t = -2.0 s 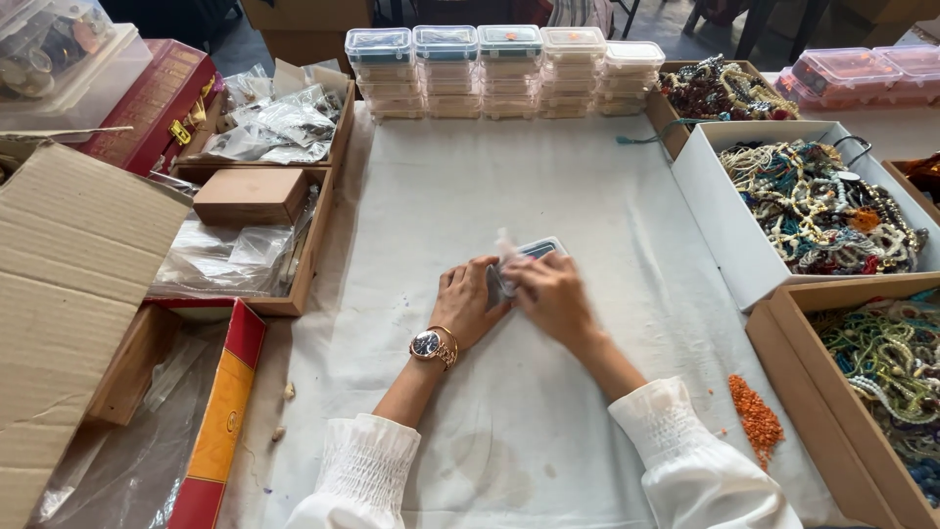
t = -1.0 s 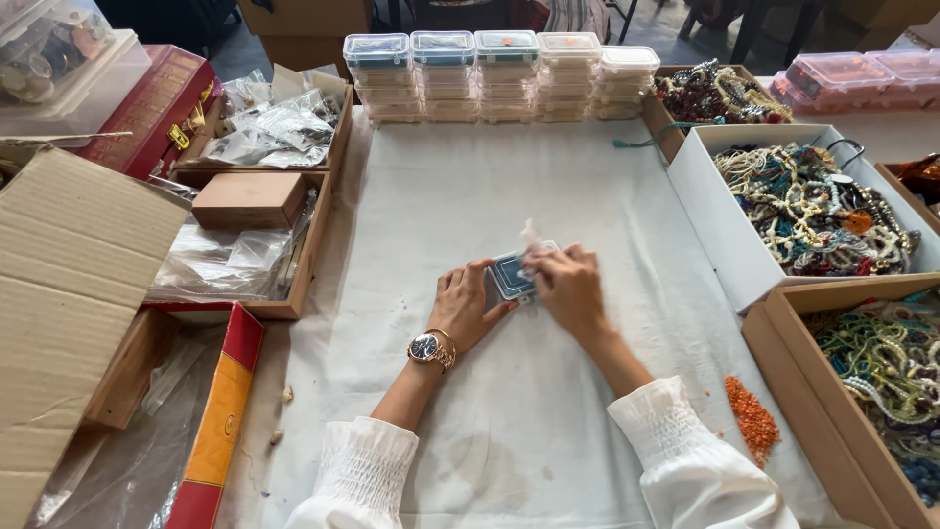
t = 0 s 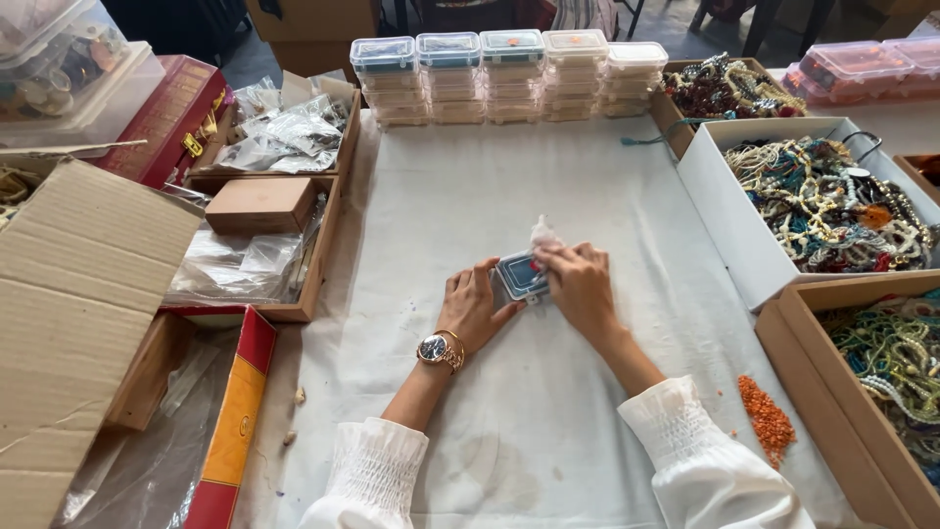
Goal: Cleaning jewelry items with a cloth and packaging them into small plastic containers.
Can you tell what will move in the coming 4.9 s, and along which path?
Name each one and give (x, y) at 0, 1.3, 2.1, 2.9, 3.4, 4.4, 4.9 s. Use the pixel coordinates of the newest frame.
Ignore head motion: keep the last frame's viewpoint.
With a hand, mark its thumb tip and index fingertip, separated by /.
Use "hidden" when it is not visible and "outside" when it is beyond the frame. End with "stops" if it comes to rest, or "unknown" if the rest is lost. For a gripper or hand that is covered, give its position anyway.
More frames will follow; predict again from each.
small clear plastic container with blue insert and orange sticker: (529, 273) (543, 258) (541, 262) (544, 257) (541, 255) (524, 270) (521, 273)
pale pink cloth: (543, 240) (506, 263) (510, 272) (514, 274) (521, 265) (522, 255) (514, 263)
right hand: (542, 272)/(533, 256) (518, 287)/(505, 272) (510, 301)/(504, 289) (523, 287)/(516, 279) (525, 282)/(518, 271) (527, 278)/(520, 265) (520, 285)/(507, 269)

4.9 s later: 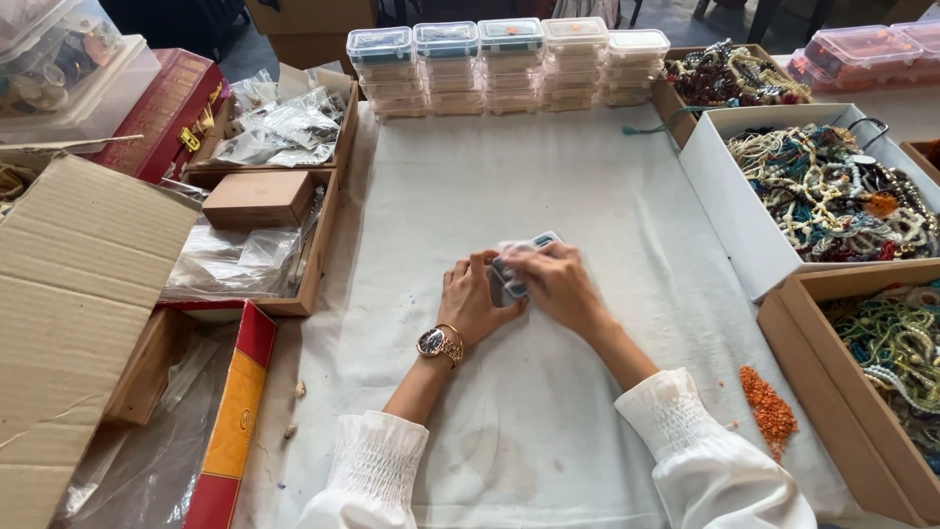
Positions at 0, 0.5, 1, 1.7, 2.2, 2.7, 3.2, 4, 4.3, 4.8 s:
small clear plastic container with blue insert and orange sticker: (523, 264) (530, 260) (529, 260) (528, 268) (526, 255) (512, 245) (520, 242) (617, 107) (678, 58) outside
pale pink cloth: (515, 254) (519, 252) (523, 252) (541, 240) (624, 222) (617, 230) stops
left hand: (522, 304)/(492, 254) (523, 301)/(503, 259) (526, 299)/(503, 260) (526, 301)/(498, 254) (521, 287)/(494, 248) (508, 275)/(488, 237) (507, 273)/(503, 242) (536, 298)/(525, 257) (534, 294)/(526, 254) (572, 356)/(562, 303)
right hand: (522, 277)/(509, 260) (522, 279)/(511, 264) (525, 275)/(516, 259) (538, 265)/(529, 252) (569, 249)/(565, 221) (531, 264)/(523, 238) (523, 273)/(520, 245) (623, 155)/(619, 131) (686, 110)/(680, 88) (783, 37)/(788, 18)

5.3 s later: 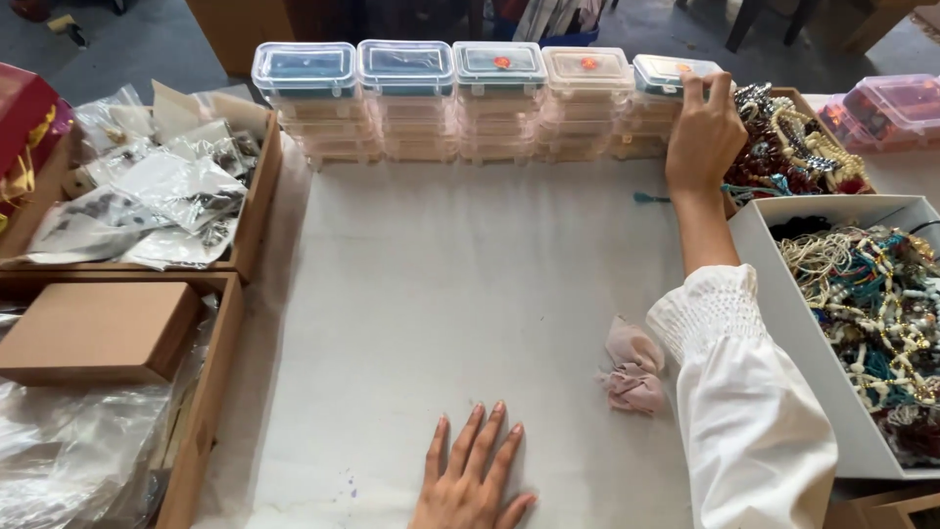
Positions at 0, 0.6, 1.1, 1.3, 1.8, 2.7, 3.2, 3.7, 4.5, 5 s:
small clear plastic container with blue insert and orange sticker: (677, 76) (720, 56) (575, 131) stops
left hand: (534, 497)/(512, 429) (558, 506)/(537, 435) (581, 501)/(563, 439) (572, 479)/(557, 425) (579, 404)/(570, 366) (503, 404)/(494, 370) stops
right hand: (696, 97)/(691, 73) (709, 106)/(721, 65) (522, 364)/(499, 357) (589, 418)/(578, 387) (628, 382)/(615, 372) (840, 353)/(822, 332) (873, 358)/(857, 353) (841, 353)/(841, 348) outside (851, 347)/(862, 334)

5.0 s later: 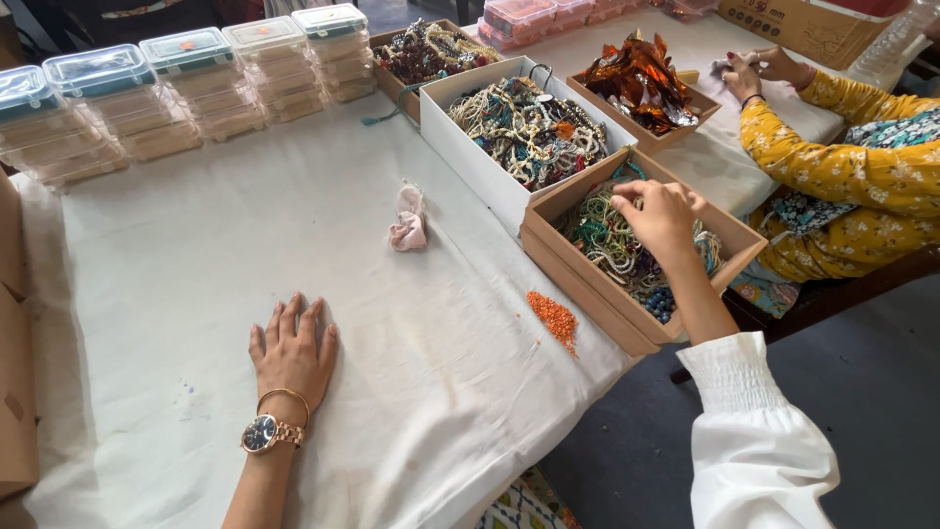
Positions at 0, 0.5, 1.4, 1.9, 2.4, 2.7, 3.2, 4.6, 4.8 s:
green bead necklace: (593, 231) (593, 231) (590, 234) (627, 183) (697, 127) (733, 98) (742, 105) (263, 280) (320, 257)
left hand: (331, 330)/(317, 300) (331, 331)/(317, 301) (332, 331)/(319, 301) (333, 331)/(319, 300) (332, 331)/(317, 300) (332, 331)/(318, 300) (332, 331)/(319, 300) (325, 330)/(291, 294) (316, 333)/(266, 292)
right hand: (614, 197)/(622, 185) (608, 192)/(607, 184) (586, 237)/(591, 227) (654, 153)/(660, 158) (774, 34)/(777, 44) (850, 0)/(849, 8) (821, 21)/outside (282, 211)/(249, 190) (300, 208)/(271, 190)

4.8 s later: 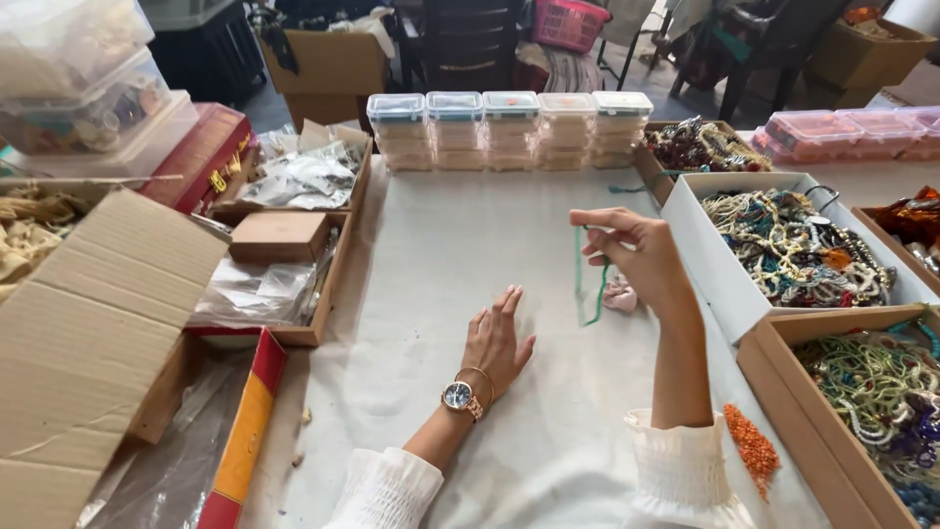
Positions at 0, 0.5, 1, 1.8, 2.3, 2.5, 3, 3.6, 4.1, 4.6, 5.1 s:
green bead necklace: (589, 279) (606, 283) (579, 261) (525, 267) stops
left hand: (531, 338)/(514, 289) (574, 307)/(573, 285) (516, 229)/(540, 230) (494, 215)/(526, 218) (509, 223)/(531, 224) (508, 221)/(529, 222) (544, 261)/(532, 215) (537, 258)/(525, 213) (533, 250)/(523, 214) (535, 247)/(515, 211) (542, 248)/(517, 213)
right hand: (589, 237)/(575, 216) (636, 231)/(624, 213) (631, 242)/(620, 228) (562, 255)/(557, 247) (549, 260)/(556, 257) (563, 252)/(567, 251) (567, 249)/(570, 242) (562, 262)/(565, 257) (554, 267)/(564, 264) (555, 274)/(560, 269) (560, 268)/(563, 265)

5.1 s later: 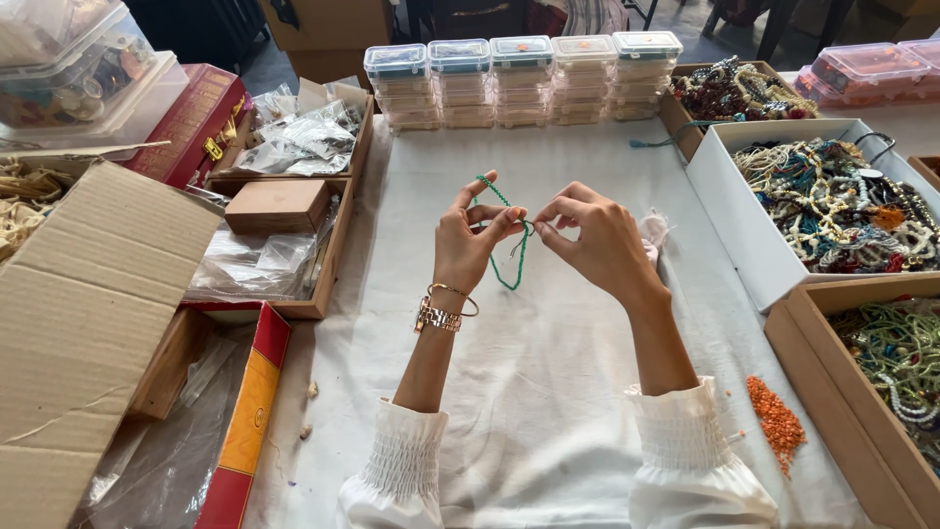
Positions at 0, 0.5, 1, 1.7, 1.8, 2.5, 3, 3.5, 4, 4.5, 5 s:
green bead necklace: (510, 232) (513, 231) (512, 231) (505, 230) (510, 233) (513, 240) (501, 240) (509, 256) (521, 250) (552, 236) (556, 260)
left hand: (518, 209)/(492, 174) (519, 213)/(496, 173) (517, 214)/(495, 173) (508, 210)/(487, 170) (510, 213)/(490, 172) (511, 222)/(499, 187) (502, 217)/(481, 180) (513, 229)/(494, 222) (532, 233)/(540, 228) (496, 253)/(494, 253) (492, 282)/(493, 269)
right hand: (538, 230)/(542, 227) (525, 224)/(536, 226) (524, 224)/(536, 225) (522, 220)/(526, 217) (521, 222)/(525, 217) (527, 227)/(531, 227) (519, 233)/(525, 220) (530, 223)/(536, 216) (549, 215)/(541, 200) (604, 217)/(601, 207) (612, 235)/(611, 221)

